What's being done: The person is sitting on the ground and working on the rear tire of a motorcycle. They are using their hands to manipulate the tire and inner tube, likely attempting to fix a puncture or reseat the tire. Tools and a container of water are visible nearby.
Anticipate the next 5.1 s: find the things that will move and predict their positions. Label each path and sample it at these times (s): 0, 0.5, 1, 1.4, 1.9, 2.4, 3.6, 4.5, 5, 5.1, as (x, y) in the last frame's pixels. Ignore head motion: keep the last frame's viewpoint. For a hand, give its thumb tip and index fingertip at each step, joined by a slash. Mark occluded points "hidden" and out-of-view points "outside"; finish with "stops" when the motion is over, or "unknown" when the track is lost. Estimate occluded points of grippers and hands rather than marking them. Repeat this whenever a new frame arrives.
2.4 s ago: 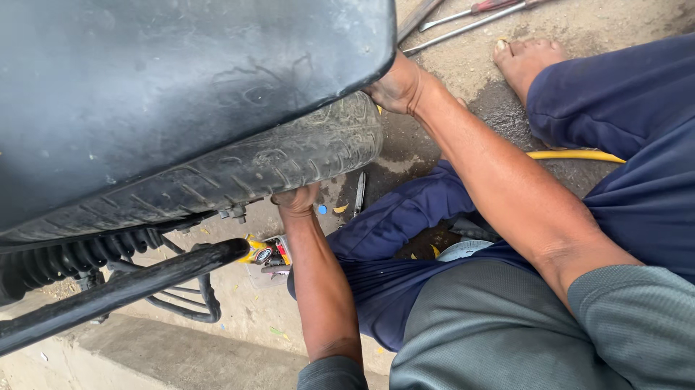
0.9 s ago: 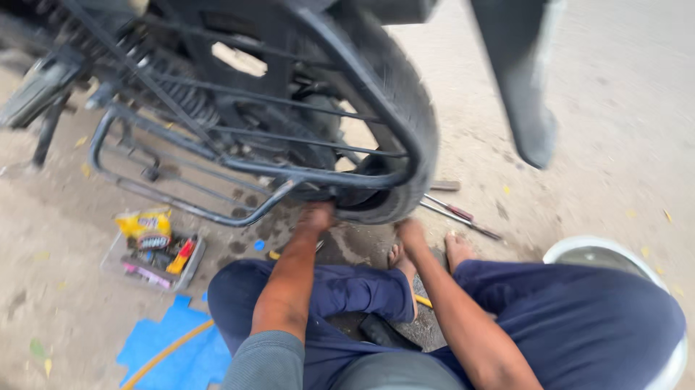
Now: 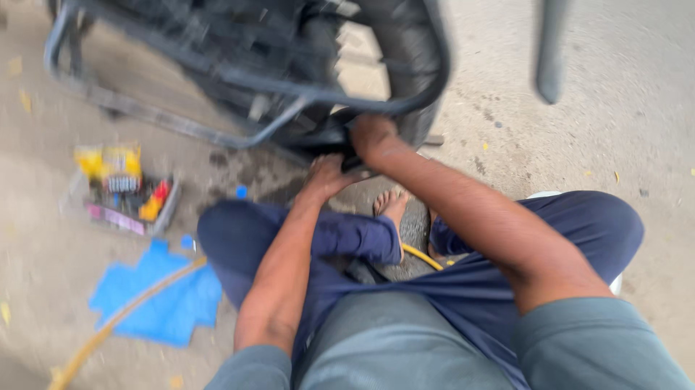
motorcycle rear wheel with black tire: (326, 70) (353, 85) (334, 79) (305, 64) (285, 64) (274, 74) (269, 43) (267, 71) stops
left hand: (372, 170)/(349, 152) (363, 178)/(350, 156) (347, 156)/(351, 142) (368, 137)/(367, 119) (380, 168)/(361, 133) (299, 103)/(297, 84) (329, 138)/(310, 121) (307, 100)/(312, 70) (294, 73)/(315, 79) (296, 80)/(325, 84)
right hand: (361, 140)/(367, 131) (358, 172)/(365, 146) (351, 164)/(355, 151) (333, 164)/(333, 155) (393, 150)/(375, 154) (401, 108)/(383, 108) (427, 116)/(370, 118) (407, 107)/(377, 102) (408, 98)/(391, 98) (412, 97)/(391, 92)

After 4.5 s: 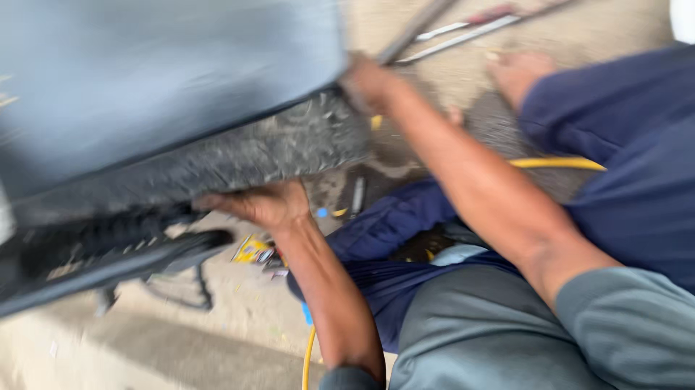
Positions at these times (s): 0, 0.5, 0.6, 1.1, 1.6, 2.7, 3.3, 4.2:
motorcycle rear wheel with black tire: (217, 163) (221, 156) (222, 153) (243, 127) (359, 67) (367, 52) stops
black rubber strip: (464, 233) (464, 233) (464, 233) (464, 233) (464, 233) (464, 233) (464, 233) (483, 158)
left hand: (222, 207)/(221, 149) (215, 167)/(248, 123) (219, 174)/(252, 126) (260, 157)/(264, 114) (353, 99)/(357, 81) (334, 272)/(323, 262) (377, 222)/(374, 220) (495, 210)/(468, 142)
right hand: (330, 57)/(308, 78) (312, 61)/(305, 73) (313, 57)/(301, 64) unknown

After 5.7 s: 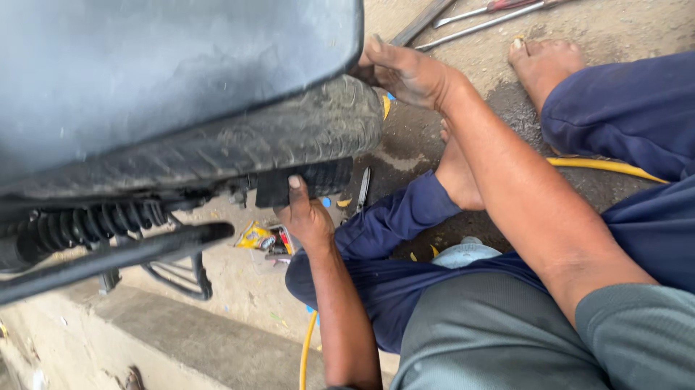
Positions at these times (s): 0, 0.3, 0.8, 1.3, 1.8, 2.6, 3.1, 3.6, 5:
motorcycle rear wheel with black tire: (228, 146) (244, 163) (223, 155) (225, 145) (244, 157) (246, 157) (259, 171) (251, 166) (274, 88)
black rubber strip: (304, 181) (309, 179) (413, 153) (450, 27) (414, 56) (418, 55) (414, 61) hidden hidden
black inner tube: hidden hidden hidden hidden hidden (332, 79) (332, 79) hidden (306, 120)
left hand: (293, 176)/(294, 166) (299, 177)/(302, 168) (421, 166)/(417, 148) (340, 175)/(328, 163) (276, 181)/(284, 136) (291, 191)/(290, 146) (279, 186)/(290, 138) (357, 152)/(342, 126) (349, 132)/(355, 118)
right hand: (362, 53)/(329, 70) (360, 87)/(335, 76) (418, 59)/(411, 76) outside (411, 22)/(412, 25) (413, 21)/(414, 28) (407, 33)/(408, 37) (356, 70)/(357, 60) (348, 123)/(356, 106)

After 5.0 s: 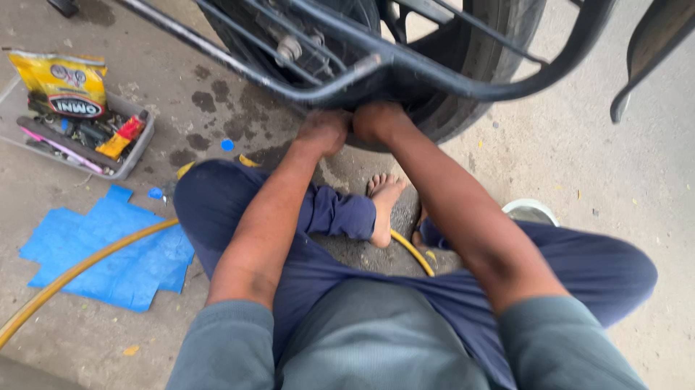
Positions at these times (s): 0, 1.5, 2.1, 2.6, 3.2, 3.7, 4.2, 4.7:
motorcycle rear wheel with black tire: (380, 49) (389, 45) (386, 58) (372, 46) (368, 52) (369, 45) (367, 54) (365, 53)
black inner tube: (386, 92) (389, 84) (382, 93) (375, 95) (371, 93) (370, 94) (384, 103) (404, 109)
left hand: (343, 125)/(350, 121) (384, 150)/(375, 120) (380, 154)/(378, 122) (376, 154)/(377, 128) (372, 160)/(368, 129) (370, 150)/(365, 129) (372, 157)/(359, 137) (368, 168)/(357, 142)
right hand: (361, 121)/(366, 118) (387, 137)/(388, 129) (385, 135)/(389, 123) (373, 130)/(379, 127) (371, 129)/(374, 127) (371, 133)/(373, 123) (328, 130)/(326, 123) (315, 136)/(344, 128)

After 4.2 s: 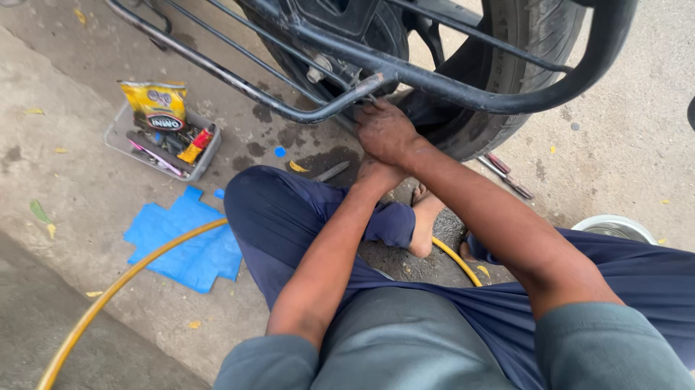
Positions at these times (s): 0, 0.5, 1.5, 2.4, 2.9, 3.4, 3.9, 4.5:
motorcycle rear wheel with black tire: (410, 60) (409, 59) (405, 45) outside outside outside outside outside
black inner tube: (421, 110) (442, 115) (420, 115) hidden hidden hidden hidden hidden
left hand: (417, 164)/(405, 144) (411, 176)/(401, 149) (415, 160)/(410, 146) (414, 143)/(410, 117) (407, 124)/(406, 114) (353, 107)/(348, 84) (354, 97)/(353, 70) (391, 135)/(388, 110)
right hand: (368, 138)/(367, 132) (355, 144)/(387, 135) (348, 135)/(354, 132) (421, 128)/(426, 106) (407, 131)/(402, 116) (351, 136)/(352, 122) (351, 136)/(357, 115) (399, 129)/(405, 116)

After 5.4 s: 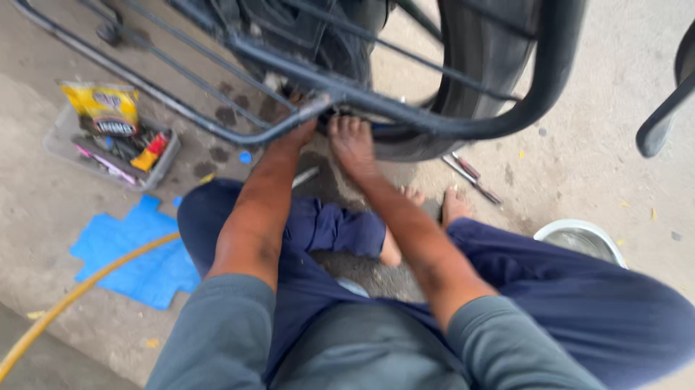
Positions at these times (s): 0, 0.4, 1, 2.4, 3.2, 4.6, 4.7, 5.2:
motorcycle rear wheel with black tire: (391, 60) (395, 73) (394, 64) (389, 90) (389, 90) outside outside (402, 11)
short red-handled screwdriver: (464, 164) (464, 164) (464, 164) hidden (452, 157) hidden hidden (494, 117)
left hand: (328, 102)/(321, 81) (322, 138)/(325, 99) (320, 125)/(321, 95) (339, 165)/(331, 117) (312, 167)/(304, 141) (335, 87)/(319, 109) (342, 94)/(325, 118) (424, 141)/(419, 148)
right hand: (338, 133)/(337, 108) (348, 153)/(353, 143) (393, 153)/(385, 135) (469, 122)/(461, 122) (445, 169)/(459, 165) (445, 101)/(417, 95) (451, 97)/(426, 89) (513, 73)/(491, 74)

